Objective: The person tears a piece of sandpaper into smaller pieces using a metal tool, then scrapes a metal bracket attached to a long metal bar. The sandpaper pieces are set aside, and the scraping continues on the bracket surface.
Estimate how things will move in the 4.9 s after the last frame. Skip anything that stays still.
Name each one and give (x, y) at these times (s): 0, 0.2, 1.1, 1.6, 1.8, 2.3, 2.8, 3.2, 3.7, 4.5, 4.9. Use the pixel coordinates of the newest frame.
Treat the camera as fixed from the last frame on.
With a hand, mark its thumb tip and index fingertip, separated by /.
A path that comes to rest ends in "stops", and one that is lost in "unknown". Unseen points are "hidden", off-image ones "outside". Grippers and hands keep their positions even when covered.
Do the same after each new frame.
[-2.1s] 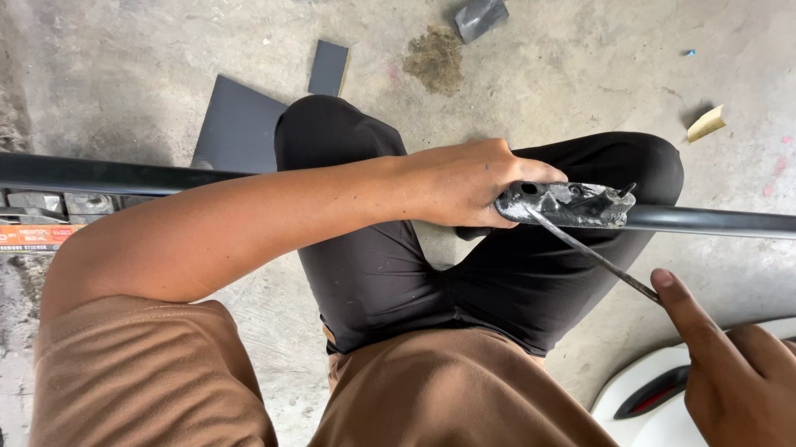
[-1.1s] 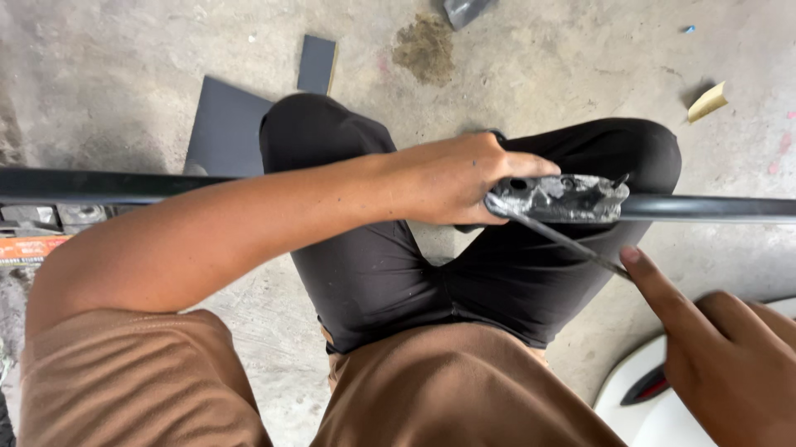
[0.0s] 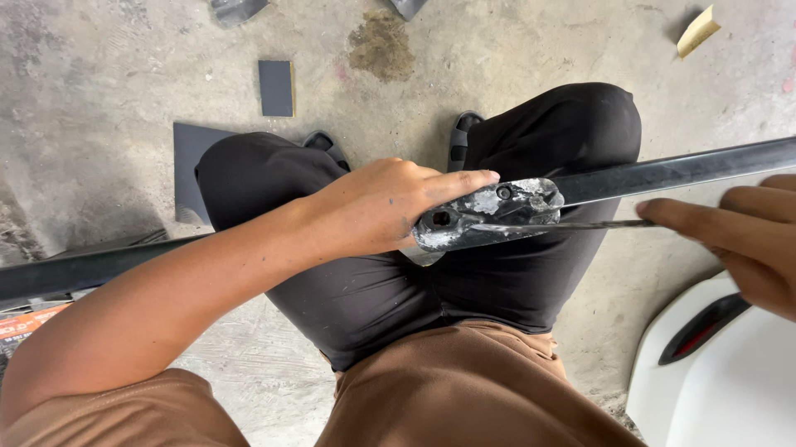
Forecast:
long black metal bar with bracket: (491, 214) (483, 221) (475, 238) stops
thin metal scraping tool: (622, 223) (625, 233) (626, 261) (631, 261) (611, 260) (585, 263) (602, 256) (588, 258) (580, 264) (582, 259) (598, 254)
left hand: (436, 232)/(496, 179) (425, 231)/(493, 181) (418, 209)/(486, 195) (417, 210)/(484, 192) (423, 210)/(483, 196) (421, 210)/(485, 196) (419, 206)/(485, 192) (424, 207)/(486, 193) (423, 204)/(484, 190) (416, 207)/(482, 193) (416, 206)/(482, 192)
right hand: (684, 240)/(627, 210) (712, 244)/(652, 210) (729, 269)/(654, 238) (728, 261)/(654, 236) (708, 272)/(645, 240) (683, 275)/(618, 243) (689, 263)/(620, 235) (676, 262)/(605, 235) (660, 281)/(608, 242) (675, 265)/(610, 237) (683, 254)/(613, 232)

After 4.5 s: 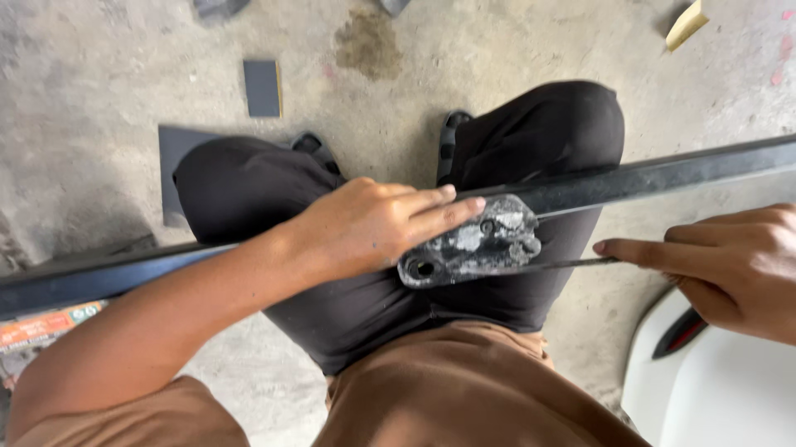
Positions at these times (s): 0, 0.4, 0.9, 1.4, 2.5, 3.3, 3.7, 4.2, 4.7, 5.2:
long black metal bar with bracket: (470, 243) (470, 243) (467, 242) (454, 226) (455, 214) (460, 213) (462, 214) (463, 213) (468, 222) (463, 221)
thin metal scraping tool: (582, 262) (598, 256) (597, 267) (568, 298) (508, 287) (513, 284) (481, 305) (497, 293) (505, 310) (510, 297)
left hand: (414, 215)/(482, 201) (414, 215)/(482, 200) (408, 214)/(478, 200) (398, 201)/(461, 184) (386, 182)/(460, 170) (391, 185)/(464, 172) (394, 184)/(466, 173) (394, 187)/(467, 172) (404, 202)/(470, 183) (395, 192)/(467, 181)
right hand: (675, 268)/(610, 240) (684, 257)/(612, 235) (658, 279)/(612, 244) (591, 335)/(577, 288) (532, 343)/(521, 290) (535, 358)/(524, 299) (527, 366)/(513, 307) (537, 363)/(525, 301) (525, 362)/(524, 320) (528, 368)/(518, 321)

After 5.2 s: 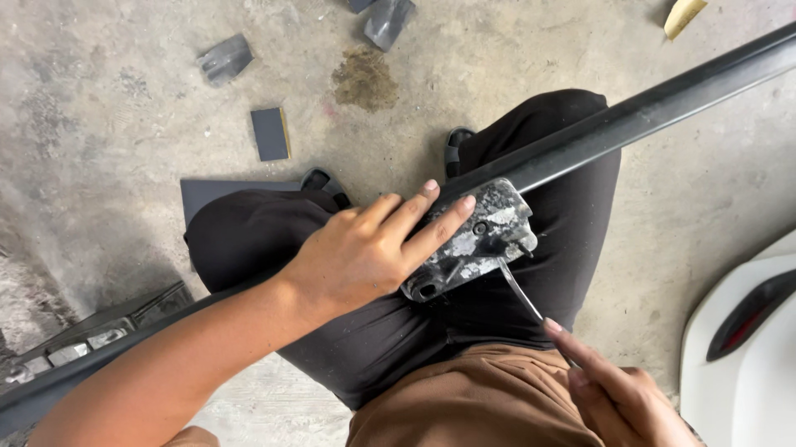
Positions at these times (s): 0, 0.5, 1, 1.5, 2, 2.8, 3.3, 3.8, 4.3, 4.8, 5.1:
long black metal bar with bracket: (470, 242) (466, 241) (461, 243) (461, 243) (459, 243) (458, 247) (445, 251) (430, 254) (437, 272) (438, 275) (433, 276)
thin metal scraping tool: (535, 312) (503, 323) (513, 322) (488, 337) (503, 343) (535, 328) (495, 336) (581, 333) (658, 246) (645, 238) (596, 232)
left hand: (400, 220)/(469, 201) (401, 219)/(465, 200) (394, 218)/(462, 201) (390, 216)/(457, 202) (389, 220)/(456, 206) (388, 224)/(455, 203) (380, 223)/(447, 211) (374, 229)/(433, 212) (412, 286)/(446, 224) (411, 282)/(448, 226) (403, 283)/(444, 231)
right hand: (563, 387)/(546, 337) (546, 388)/(527, 334) (547, 388)/(529, 330) (548, 392)/(531, 341) (555, 416)/(535, 358) (564, 390)/(551, 341) (550, 420)/(523, 354) (618, 382)/(606, 335) (693, 254)/(688, 230) (700, 240)/(675, 221) (641, 225)/(624, 217)

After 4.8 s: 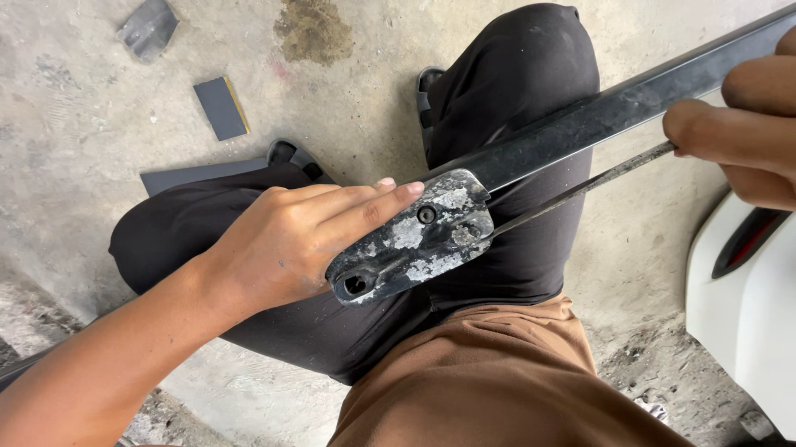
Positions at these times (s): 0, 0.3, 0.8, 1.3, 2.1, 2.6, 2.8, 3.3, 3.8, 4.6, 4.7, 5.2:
long black metal bar with bracket: (413, 237) (410, 239) (408, 241) (401, 242) (394, 237) (374, 225) (358, 190) (362, 171) (392, 170) (409, 200) (405, 202) (401, 180)
thin metal scraping tool: (647, 156) (592, 159) (593, 150) (556, 156) (582, 221) (589, 106) (560, 83) (576, 67) (723, 50) (613, 133) (607, 140) (630, 108)
left hand: (387, 249)/(415, 182) (380, 250)/(414, 187) (380, 252)/(409, 189) (372, 252)/(404, 190) (351, 250)/(382, 196) (345, 232)/(376, 169) (342, 204)/(365, 134) (358, 200)/(292, 186) (402, 206)/(298, 188) (346, 191)/(311, 211) (362, 197)/(308, 209) (405, 210)/(305, 201)
right hand: (709, 150)/(681, 132) (641, 143)/(621, 137) (663, 125)/(634, 119) (625, 143)/(608, 131) (630, 211)/(600, 207) (601, 144)/(603, 106) (569, 98)/(570, 65) (586, 75)/(570, 55) (676, 88)/(653, 77) (670, 124)/(645, 108) (663, 133)/(638, 120) (706, 100)/(664, 83)

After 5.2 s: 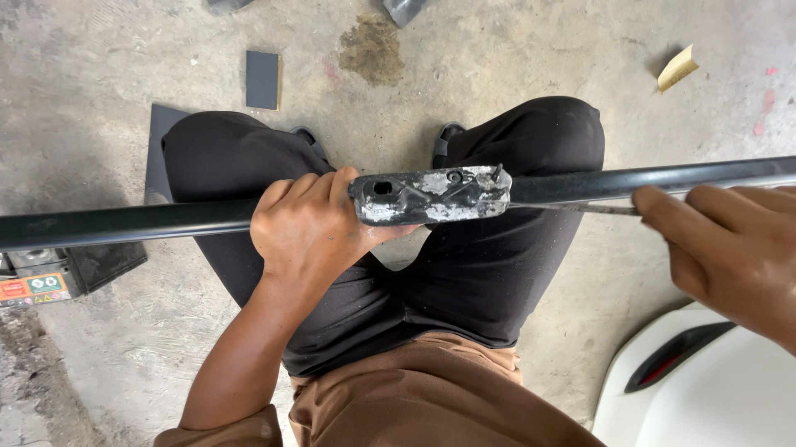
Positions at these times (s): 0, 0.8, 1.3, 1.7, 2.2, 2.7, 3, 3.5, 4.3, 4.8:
long black metal bar with bracket: (430, 196) (429, 190) (431, 195) (428, 195) (419, 189) (390, 176) (389, 172) (394, 185) stops
thin metal scraping tool: (617, 210) (613, 189) (631, 184) (619, 193) (589, 190) (596, 178) (616, 163) (564, 185) (559, 202) (604, 180)
left hand: (423, 222)/(343, 182) (421, 223)/(343, 185) (421, 225)/(343, 186) (421, 224)/(345, 193) (412, 224)/(341, 186) (393, 197)/(325, 164) (389, 204)/(309, 152) (393, 207)/(311, 172) (383, 215)/(308, 190) (387, 212)/(310, 179)
right hand: (670, 223)/(645, 199) (663, 198)/(642, 183) (691, 185)/(666, 174) (676, 185)/(642, 175) (669, 198)/(620, 176) (661, 187)/(631, 175) (681, 181)/(658, 158) (609, 190)/(593, 177) (586, 214)/(576, 197) (651, 189)/(628, 169)

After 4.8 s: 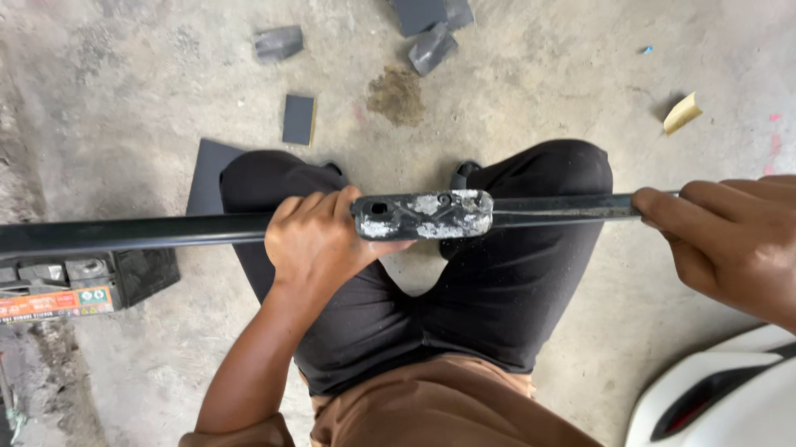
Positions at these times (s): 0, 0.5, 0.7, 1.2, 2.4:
long black metal bar with bracket: (423, 215) (427, 211) (427, 206) (428, 211) (426, 243)
thin metal scraping tool: (617, 212) (598, 217) (608, 191) (600, 190) (568, 301)
left hand: (416, 237)/(348, 206) (422, 237)/(351, 206) (422, 234)/(351, 210) (419, 241)/(351, 212) (393, 236)/(348, 230)
right hand: (661, 221)/(639, 203) (641, 215)/(621, 200) (659, 192)/(624, 183) (641, 197)/(620, 186) (685, 336)/(601, 293)

